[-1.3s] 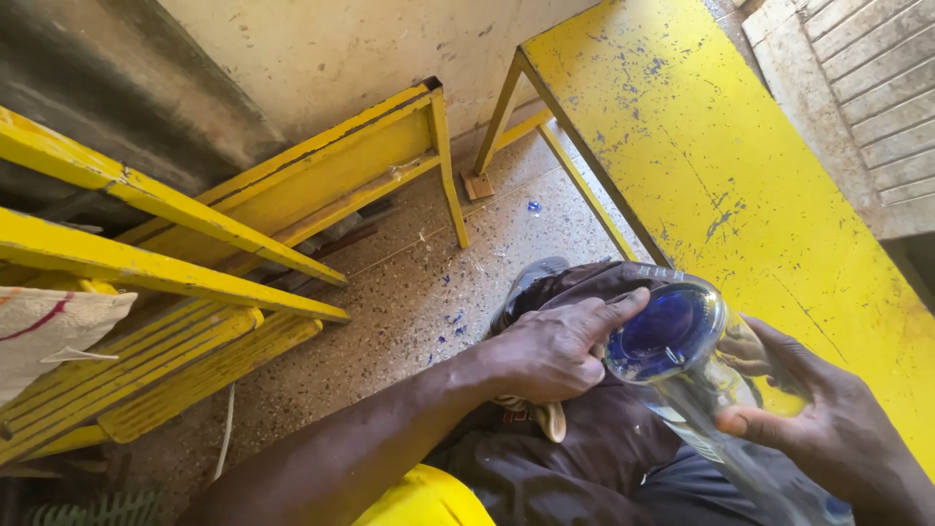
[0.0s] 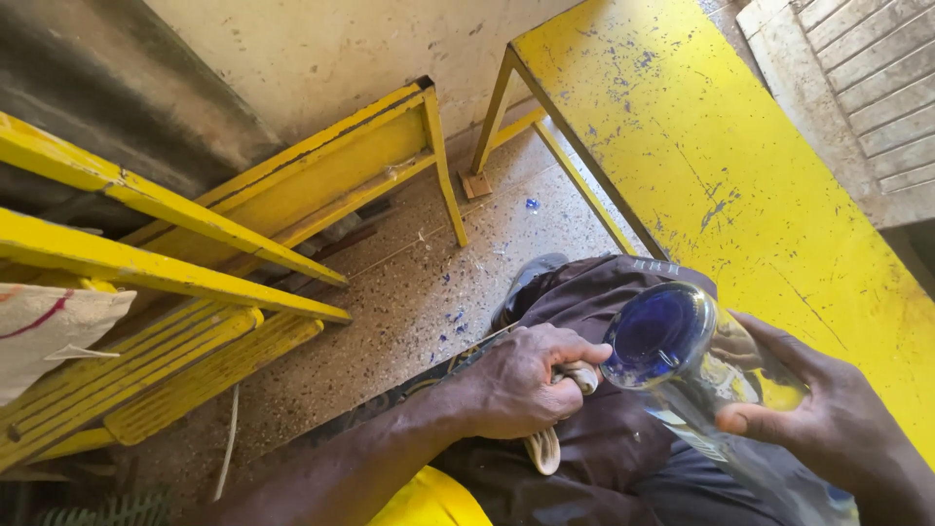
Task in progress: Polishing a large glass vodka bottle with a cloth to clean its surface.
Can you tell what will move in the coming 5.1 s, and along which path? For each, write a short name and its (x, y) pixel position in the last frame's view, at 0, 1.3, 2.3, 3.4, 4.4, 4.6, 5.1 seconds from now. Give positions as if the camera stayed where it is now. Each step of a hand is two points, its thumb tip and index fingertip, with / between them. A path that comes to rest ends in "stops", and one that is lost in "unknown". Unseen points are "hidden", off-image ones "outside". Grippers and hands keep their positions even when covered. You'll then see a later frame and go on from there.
large clear glass vodka bottle with blue base: (719, 402) (698, 387) (744, 449) (749, 462) (798, 497) (805, 501) (875, 479)
beige polishing cloth: (552, 416) (496, 357) hidden outside outside outside outside
left hand: (578, 379)/(606, 364) (529, 392)/(542, 259) (612, 462)/(589, 431) (707, 381)/(836, 430) (667, 513)/outside outside outside
right hand: (718, 416)/(731, 320) (602, 443)/(650, 288) (667, 521)/(758, 449) outside outside outside outside

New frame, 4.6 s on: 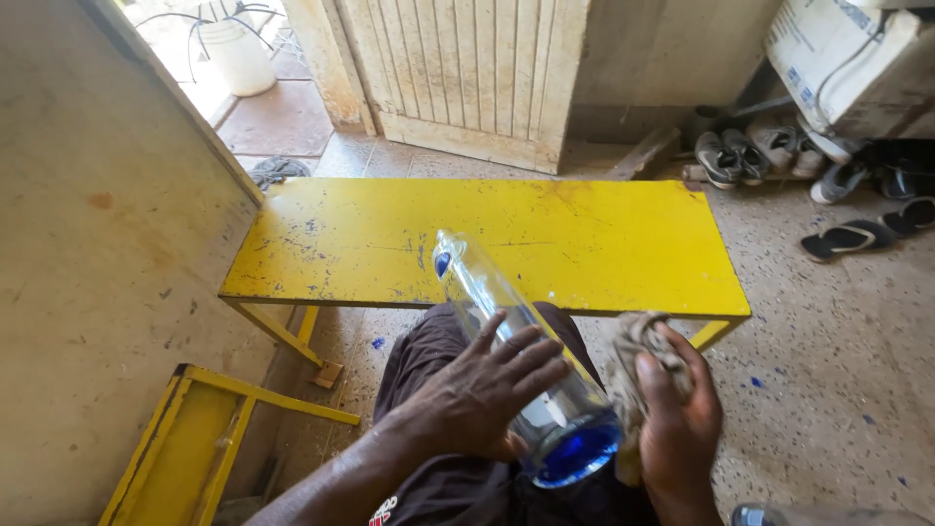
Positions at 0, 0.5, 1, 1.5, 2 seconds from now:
large clear glass vodka bottle with blue base: (519, 365) (531, 318) (555, 299) (550, 296) (552, 292)
beige polishing cloth: (640, 377) (641, 426) (630, 415) (629, 392) (660, 339)
left hand: (521, 456)/(571, 364) (579, 421)/(624, 315) (622, 340)/(622, 298) (621, 342)/(617, 304) (629, 332)/(622, 300)
right hand: (649, 363)/(661, 335) (632, 408)/(662, 368) (616, 411)/(617, 392) (613, 398)/(614, 379) (641, 352)/(647, 336)

